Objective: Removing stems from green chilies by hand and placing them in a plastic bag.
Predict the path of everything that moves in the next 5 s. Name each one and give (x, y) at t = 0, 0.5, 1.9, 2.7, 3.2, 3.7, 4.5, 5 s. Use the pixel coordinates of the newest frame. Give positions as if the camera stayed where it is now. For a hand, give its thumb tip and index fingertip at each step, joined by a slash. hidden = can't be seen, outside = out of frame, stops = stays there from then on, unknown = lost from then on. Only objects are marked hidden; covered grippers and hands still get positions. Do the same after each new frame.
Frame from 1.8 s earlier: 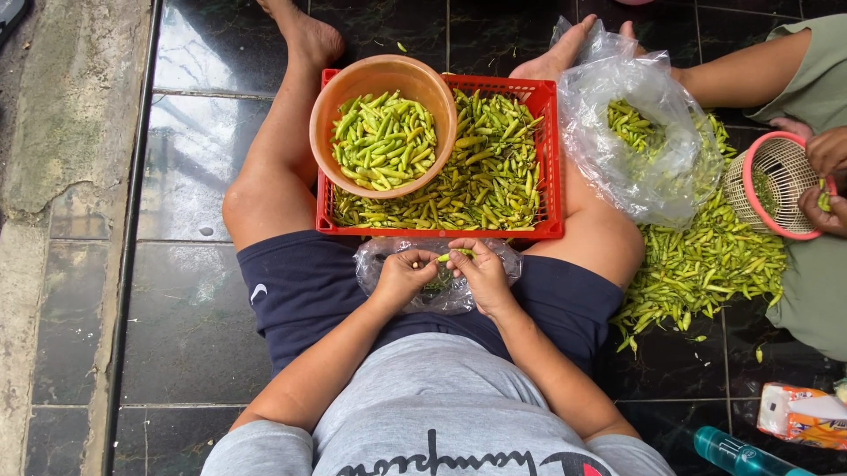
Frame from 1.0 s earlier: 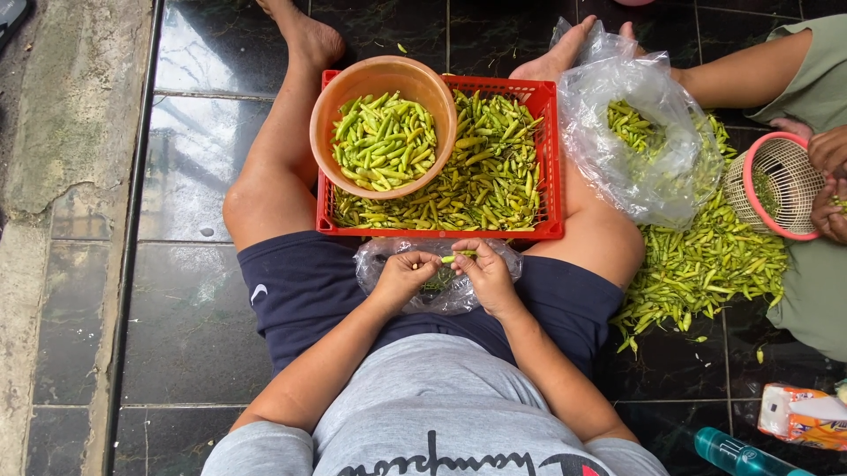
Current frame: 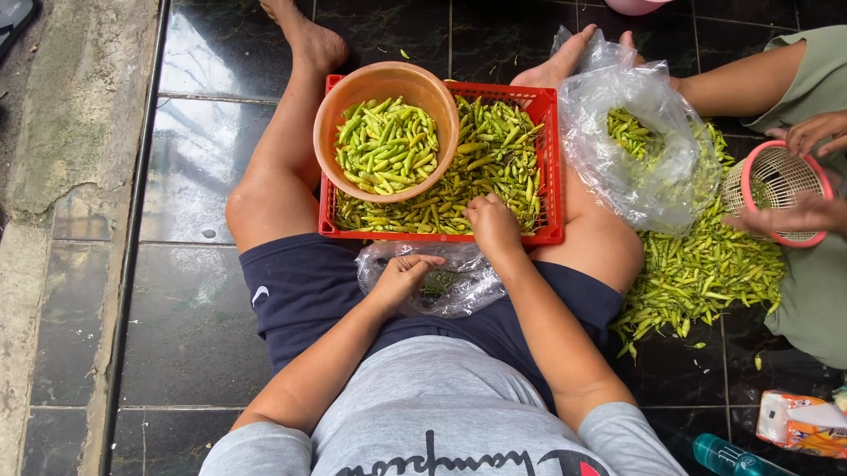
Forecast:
bunch of green chilies: (455, 246) (429, 243) (449, 262) (454, 256) (452, 255) (456, 251) hidden hidden
right hand: (464, 214)/(470, 209) (445, 250)/(441, 255) (453, 249)/(449, 251) (449, 254)/(449, 248) (456, 249)/(453, 244) (463, 244)/(462, 239) (469, 168)/(467, 150) (472, 216)/(479, 212)

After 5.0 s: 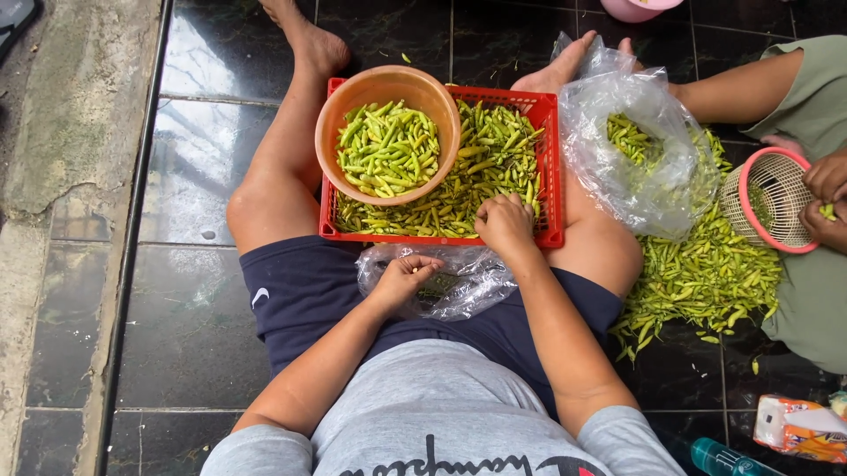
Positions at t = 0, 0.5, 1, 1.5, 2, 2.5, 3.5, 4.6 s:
bunch of green chilies: hidden hidden hidden hidden hidden (498, 211) (450, 256) (454, 254)
right hand: (475, 220)/(482, 217) (447, 268)/(449, 260) (443, 271)/(446, 267) (440, 274)/(446, 270) (511, 208)/(512, 203) (490, 222)/(494, 217) (452, 251)/(452, 251) (453, 252)/(449, 251)

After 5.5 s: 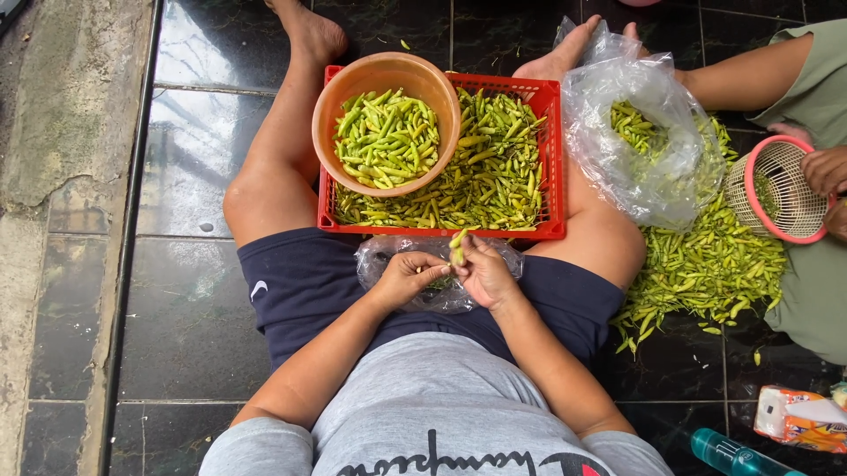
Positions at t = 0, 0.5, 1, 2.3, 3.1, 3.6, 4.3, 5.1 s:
bunch of green chilies: (458, 247) (513, 212) (491, 195) (453, 260) (455, 264) (481, 253) (463, 256) (444, 258)
left hand: (447, 273)/(448, 267) (448, 280)/(447, 271) (444, 269)/(443, 266) (434, 251)/(435, 255) (434, 266)/(436, 263) (436, 262)/(434, 270) (436, 260)/(434, 269) (434, 253)/(434, 252)
right hand: (465, 235)/(454, 235) (522, 197)/(510, 191) (485, 202)/(488, 196) (445, 265)/(446, 257) (451, 269)/(452, 260) (481, 242)/(469, 233) (480, 206)/(480, 199) (445, 261)/(447, 255)

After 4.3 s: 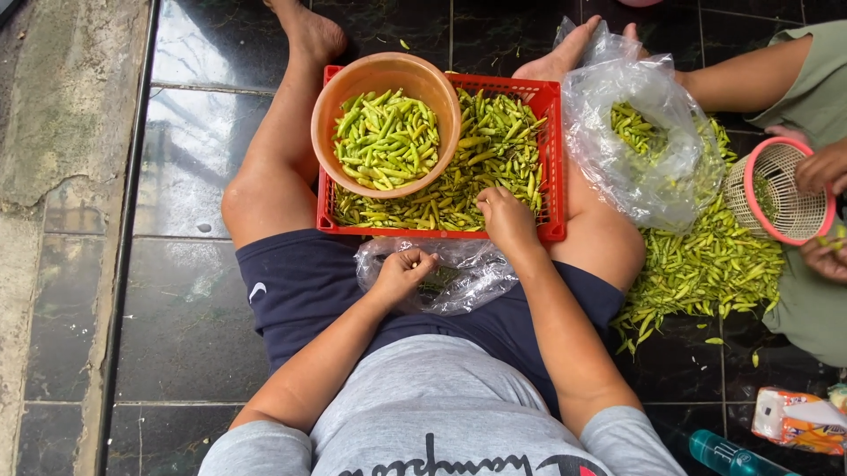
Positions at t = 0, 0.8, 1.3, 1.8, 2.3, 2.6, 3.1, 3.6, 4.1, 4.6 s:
bunch of green chilies: (463, 257) (444, 260) (464, 259) (486, 209) (480, 203) (453, 241) (450, 255) (449, 255) (449, 253) (457, 264)
left hand: (436, 262)/(434, 270) (434, 255)/(434, 254) (429, 248)/(430, 253) (445, 272)/(445, 269) (445, 267)/(443, 262) (435, 254)/(439, 262) (444, 270)/(447, 268) (446, 275)/(449, 273) (443, 267)/(444, 263) (441, 267)/(448, 266)
right hand: (481, 207)/(480, 201) (445, 263)/(447, 256) (454, 262)/(450, 256) (464, 205)/(464, 203) (461, 204)/(464, 196) (449, 232)/(449, 230) (452, 239)/(449, 244) (451, 242)/(451, 250) stops

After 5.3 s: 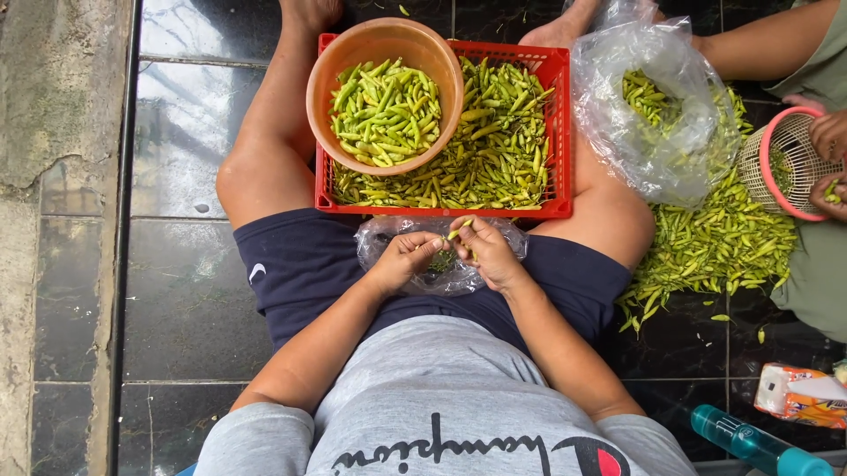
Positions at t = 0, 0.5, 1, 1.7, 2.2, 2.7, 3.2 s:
bunch of green chilies: (459, 230) (450, 160) hidden hidden hidden hidden hidden
small orange-brown scraps: hidden hidden hidden (437, 230) (473, 249) (497, 274) (501, 290)
left hand: (440, 243)/(448, 244) (437, 242)/(441, 246) (432, 204)/(445, 200) (413, 199)/(439, 202) (417, 195)/(496, 205) (420, 207)/(531, 218) (422, 223)/(537, 228)
right hand: (461, 226)/(453, 224) (455, 141)/(442, 133) (508, 138)/(483, 137) (543, 184)/(524, 186) stops

